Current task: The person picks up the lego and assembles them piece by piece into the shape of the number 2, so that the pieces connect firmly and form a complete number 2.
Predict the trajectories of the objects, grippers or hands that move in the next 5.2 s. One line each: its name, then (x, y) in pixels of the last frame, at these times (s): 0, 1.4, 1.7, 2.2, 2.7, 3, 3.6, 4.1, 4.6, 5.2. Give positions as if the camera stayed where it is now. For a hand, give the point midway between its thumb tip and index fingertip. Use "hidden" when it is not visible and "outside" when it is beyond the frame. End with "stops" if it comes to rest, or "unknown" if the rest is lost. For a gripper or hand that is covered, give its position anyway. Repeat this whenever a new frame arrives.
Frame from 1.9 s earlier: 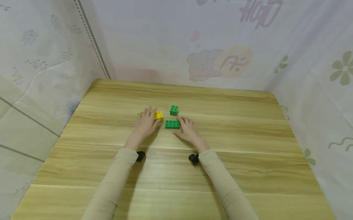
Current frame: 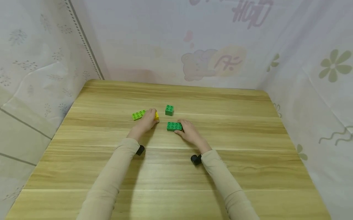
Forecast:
long dark green brick: (175, 126) (184, 129) (185, 130) (187, 132) (187, 133) (187, 134) (187, 136) stops
square yellow brick: (157, 116) (164, 117) (166, 118) (168, 121) (169, 123) (170, 124) (172, 127) stops
left hand: (153, 117) (161, 119) (163, 119) (166, 123) (167, 124) (168, 125) (169, 128) stops
right hand: (172, 126) (180, 129) (182, 129) (183, 132) (184, 134) (184, 135) (184, 138) stops

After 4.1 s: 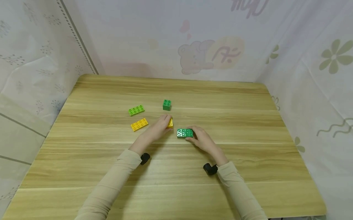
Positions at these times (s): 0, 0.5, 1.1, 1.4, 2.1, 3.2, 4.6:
square yellow brick: (170, 123) (171, 123) (171, 123) (172, 124) (178, 126) (180, 127) (182, 130)
left hand: (168, 124) (168, 125) (169, 125) (170, 126) (176, 128) (178, 130) (180, 133)

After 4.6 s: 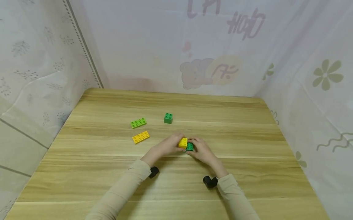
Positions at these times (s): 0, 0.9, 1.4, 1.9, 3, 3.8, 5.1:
left hand: (181, 146) (181, 146) (180, 146) (180, 146) (180, 147) (179, 147) (156, 137)

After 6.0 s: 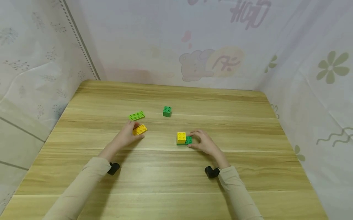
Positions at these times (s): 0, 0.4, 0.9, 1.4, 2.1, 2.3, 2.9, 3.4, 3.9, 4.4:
flat yellow plate: (140, 130) (140, 130) (141, 129) (153, 128) (169, 127) (173, 127) (182, 131) (185, 134) stops
left hand: (137, 131) (135, 130) (137, 130) (149, 128) (165, 127) (169, 128) (178, 132) (181, 135) stops

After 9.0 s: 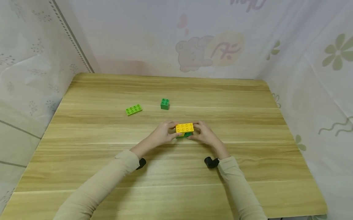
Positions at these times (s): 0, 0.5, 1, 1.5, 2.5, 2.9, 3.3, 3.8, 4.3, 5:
right hand: (185, 132) (184, 133) (184, 133) (184, 133) (185, 132) (182, 120) (177, 113) (170, 107) (162, 106) (160, 107)

